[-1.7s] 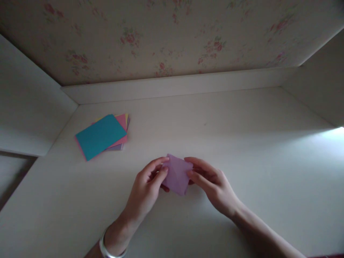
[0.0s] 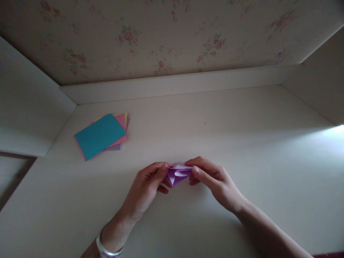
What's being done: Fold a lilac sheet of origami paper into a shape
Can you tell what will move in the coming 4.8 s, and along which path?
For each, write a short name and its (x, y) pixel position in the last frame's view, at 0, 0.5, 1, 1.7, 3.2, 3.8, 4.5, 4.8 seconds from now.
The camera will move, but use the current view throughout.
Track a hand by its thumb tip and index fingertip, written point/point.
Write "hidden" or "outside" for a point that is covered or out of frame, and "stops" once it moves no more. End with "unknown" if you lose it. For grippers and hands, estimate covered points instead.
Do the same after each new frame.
lilac origami paper: (178, 173) (179, 172) (172, 166) (174, 173) (178, 166) (179, 165) (179, 163) (181, 166)
left hand: (169, 165)/(173, 170) (170, 169)/(175, 168) (169, 168)/(164, 157) (169, 172)/(170, 161) (170, 169)/(173, 160) (174, 172)/(176, 161) (175, 175)/(179, 164) (177, 178)/(181, 169)
right hand: (192, 168)/(183, 168) (192, 168)/(182, 164) (185, 185)/(174, 169) (190, 185)/(181, 161) (188, 173)/(182, 164) (185, 183)/(180, 164) (189, 175)/(182, 168) (192, 173)/(183, 166)

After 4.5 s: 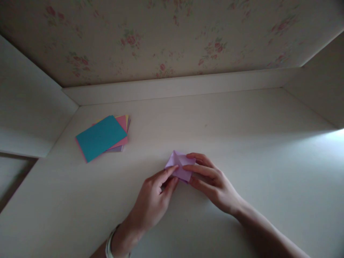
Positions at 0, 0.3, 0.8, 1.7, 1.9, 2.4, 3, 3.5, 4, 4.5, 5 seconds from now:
lilac origami paper: (180, 166) (182, 170) (183, 173) (186, 173) (185, 177) (186, 181) (181, 178) (179, 180) (183, 179) (185, 180) (191, 186)
left hand: (176, 178)/(180, 166) (178, 181)/(182, 172) (177, 187)/(183, 172) (179, 181)/(181, 170) (179, 184)/(181, 168) (177, 175)/(182, 176) (170, 171)/(172, 178) (169, 168)/(167, 184) (172, 174)/(174, 178) (171, 175)/(173, 172) (174, 194)/(185, 176)
right hand: (190, 178)/(183, 171) (193, 177)/(184, 169) (194, 183)/(187, 177) (191, 175)/(188, 180) (191, 178)/(187, 182) (190, 179)/(187, 174) (190, 187)/(183, 174) (187, 179)/(182, 180) (189, 171)/(186, 171) (190, 170)/(193, 172) (192, 167)/(191, 167)

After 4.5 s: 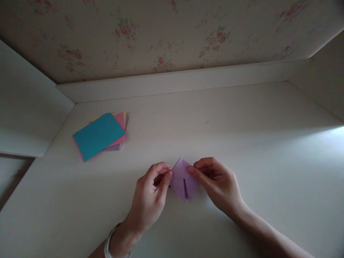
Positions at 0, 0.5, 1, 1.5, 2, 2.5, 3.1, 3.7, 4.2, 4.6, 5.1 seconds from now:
lilac origami paper: (184, 179) (191, 186) (180, 176) (182, 186) (181, 183) (182, 178) (181, 181) (180, 174) stops
left hand: (170, 174)/(173, 171) (173, 194)/(185, 175) (176, 179)/(179, 181) (179, 182)/(186, 182) (174, 181)/(179, 171) (174, 177)/(176, 166) (173, 185)/(178, 181) (177, 182)/(178, 175) (176, 177)/(177, 176) (178, 178)/(177, 180) (175, 174)/(175, 173)
right hand: (190, 169)/(194, 171) (192, 166)/(191, 166) (189, 176)/(182, 175) (189, 181)/(181, 182) (196, 180)/(188, 184) (196, 174)/(188, 162) (203, 182)/(191, 172) (195, 178)/(185, 171) (192, 176)/(186, 176) (189, 177)/(186, 181) (189, 176)/(184, 173)

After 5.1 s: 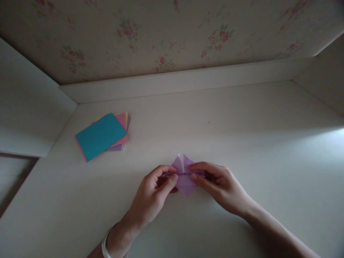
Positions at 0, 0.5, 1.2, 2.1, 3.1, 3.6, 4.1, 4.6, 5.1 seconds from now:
lilac origami paper: (184, 176) (187, 167) (186, 173) (184, 176) (183, 171) (182, 169) (181, 169) (184, 179) (195, 186)
left hand: (178, 175)/(178, 174) (175, 172)/(172, 164) (173, 180)/(176, 176) (173, 181)/(175, 174) (170, 167)/(170, 161) (170, 168)/(168, 162) (171, 170)/(170, 162) (164, 171)/(170, 163) (179, 180)/(182, 172)
right hand: (191, 177)/(187, 174) (196, 169)/(191, 162) (201, 173)/(191, 175) (199, 177)/(191, 181) (199, 170)/(191, 158) (196, 170)/(190, 163) (196, 174)/(191, 172) (198, 171)/(192, 173) (205, 160)/(200, 176)

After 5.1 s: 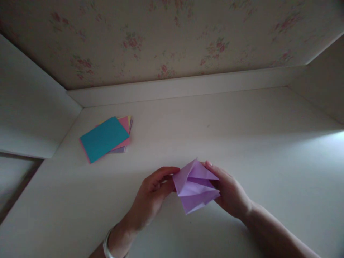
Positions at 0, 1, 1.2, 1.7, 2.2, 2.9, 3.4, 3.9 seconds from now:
lilac origami paper: (195, 186) (186, 181) (189, 187) (194, 185) (188, 183) (189, 181) (188, 208) (190, 187)
left hand: (179, 180)/(182, 173) (177, 176)/(179, 170) (178, 176)/(182, 171) (183, 187)/(182, 168) (176, 175)/(172, 163) (183, 177)/(181, 187) (186, 188)/(183, 208) (184, 181)/(184, 181)
right hand: (204, 161)/(199, 177) (197, 178)/(186, 161) (193, 173)/(189, 172) (194, 169)/(192, 175) (194, 173)/(189, 175) (192, 173)/(190, 174) (169, 182)/(182, 187) (200, 150)/(201, 152)

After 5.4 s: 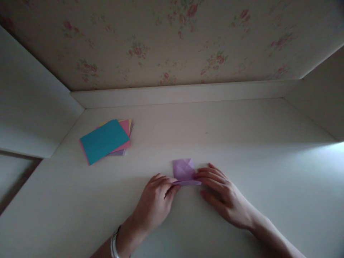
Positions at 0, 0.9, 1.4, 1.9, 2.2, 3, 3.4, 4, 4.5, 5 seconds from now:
lilac origami paper: (185, 173) (186, 175) (186, 174) (186, 172) (188, 172) (187, 182) stops
left hand: (177, 186)/(180, 188) (176, 180)/(176, 174) (177, 178)/(177, 180) (187, 193)/(186, 180) (191, 201)/(189, 184) (177, 189)/(180, 185) (175, 187)/(181, 183) (178, 188)/(185, 185) (182, 192)/(188, 186) (184, 202)/(187, 180)
right hand: (201, 189)/(194, 183) (194, 176)/(196, 184) (194, 175)/(196, 174) (195, 178)/(190, 165) (189, 183)/(180, 169) (197, 183)/(189, 175) (198, 193)/(192, 181) (197, 195)/(191, 184) (196, 195)/(191, 180) (195, 190)/(192, 171)

